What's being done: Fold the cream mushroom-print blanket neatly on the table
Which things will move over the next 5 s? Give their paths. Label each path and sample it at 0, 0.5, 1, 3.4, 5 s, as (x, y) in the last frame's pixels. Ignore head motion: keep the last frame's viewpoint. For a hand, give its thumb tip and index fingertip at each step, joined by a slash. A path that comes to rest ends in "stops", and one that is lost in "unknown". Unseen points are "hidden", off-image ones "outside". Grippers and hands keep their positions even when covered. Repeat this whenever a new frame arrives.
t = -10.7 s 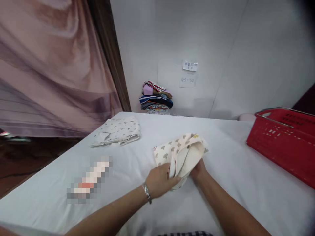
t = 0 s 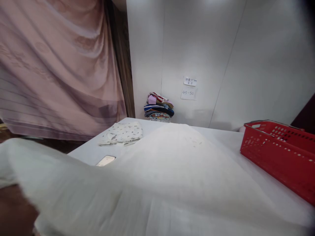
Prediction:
cream mushroom-print blanket: hidden hidden (178, 141) (183, 142) (174, 157)

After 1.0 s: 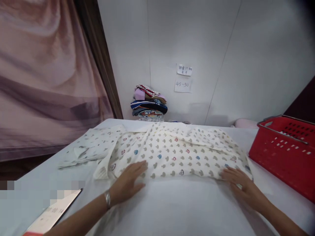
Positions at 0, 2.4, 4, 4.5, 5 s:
cream mushroom-print blanket: (175, 152) (181, 151) (170, 176) (171, 176) (175, 184)
left hand: (141, 179)/(147, 166) (97, 156)/(103, 155) (145, 174)/(144, 170) (154, 199)/(150, 194) (127, 188)/(128, 185)

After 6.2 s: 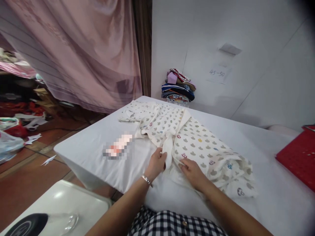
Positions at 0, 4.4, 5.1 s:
cream mushroom-print blanket: (190, 146) (237, 148) (223, 150)
left hand: (167, 153)/(167, 154) (192, 120)/(192, 121) (188, 125)/(187, 125)
right hand: (181, 165)/(178, 165) outside outside

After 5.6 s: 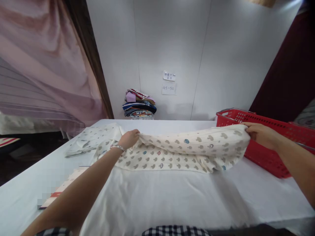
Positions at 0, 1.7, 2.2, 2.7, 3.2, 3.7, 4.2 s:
cream mushroom-print blanket: (175, 151) (153, 148) (151, 148) (152, 150) (154, 149) (156, 149) (158, 151)
left hand: (137, 136)/(140, 135) (136, 145)/(137, 146) (134, 152)/(136, 151) unknown
right hand: (244, 131)/(241, 129) (224, 147)/(224, 149) (233, 149)/(231, 151) (240, 157)/(239, 158) (248, 154)/(244, 149) (245, 155)/(243, 150) (247, 160)/(246, 158)

